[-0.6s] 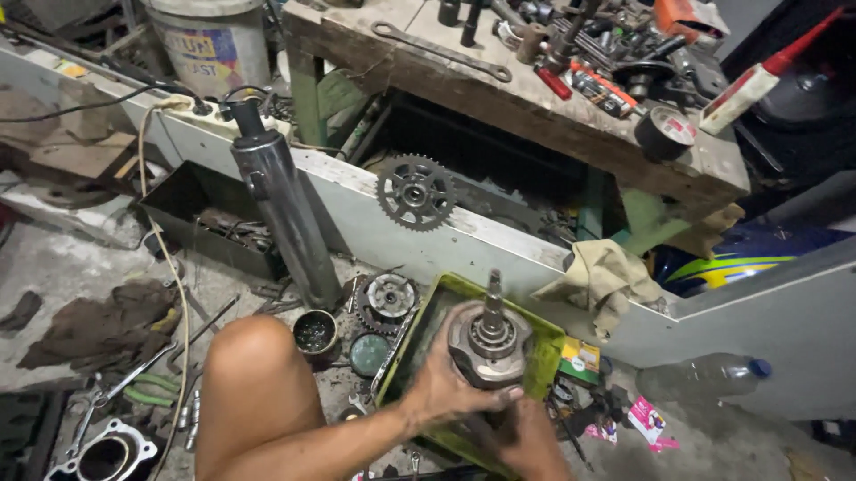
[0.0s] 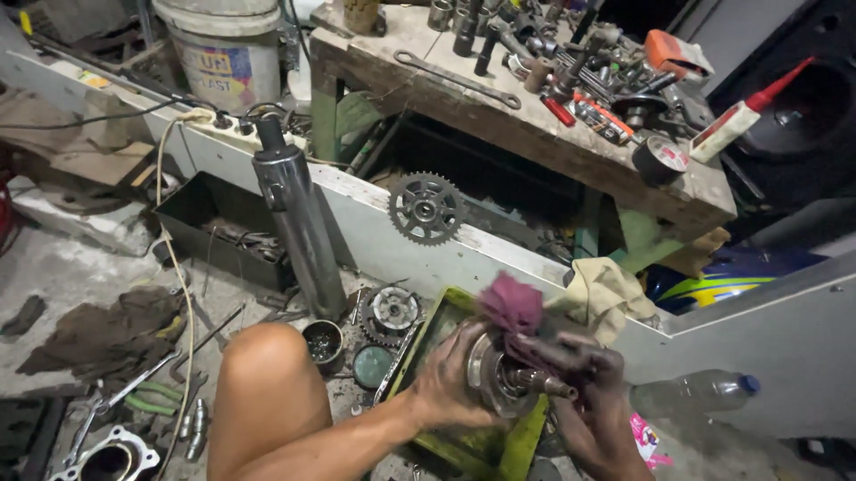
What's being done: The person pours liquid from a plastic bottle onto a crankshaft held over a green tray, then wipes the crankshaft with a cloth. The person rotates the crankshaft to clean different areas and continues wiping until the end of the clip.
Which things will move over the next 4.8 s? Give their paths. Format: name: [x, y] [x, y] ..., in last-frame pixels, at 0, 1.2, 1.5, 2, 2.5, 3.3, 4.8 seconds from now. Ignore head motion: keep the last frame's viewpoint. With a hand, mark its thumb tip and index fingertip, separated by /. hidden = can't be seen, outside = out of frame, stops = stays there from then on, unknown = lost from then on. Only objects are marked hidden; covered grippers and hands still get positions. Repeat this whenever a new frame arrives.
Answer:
metal crankshaft: [506, 375] [496, 401] [485, 393] [488, 384] [484, 366] [480, 375] [470, 356]
purple cloth: [516, 315] [490, 347] [503, 353] [541, 385] [489, 315] [498, 328] [481, 316]
left hand: [518, 412]/[499, 324] [488, 445]/[480, 333] [477, 443]/[480, 339] [485, 421]/[475, 338] [486, 404]/[486, 337] [466, 429]/[470, 328] [473, 407]/[466, 319]
right hand: [557, 390]/[567, 349] [493, 374]/[473, 354] [511, 363]/[493, 344] [520, 390]/[512, 374] [522, 363]/[502, 353] [523, 362]/[492, 344] [522, 354]/[478, 333]

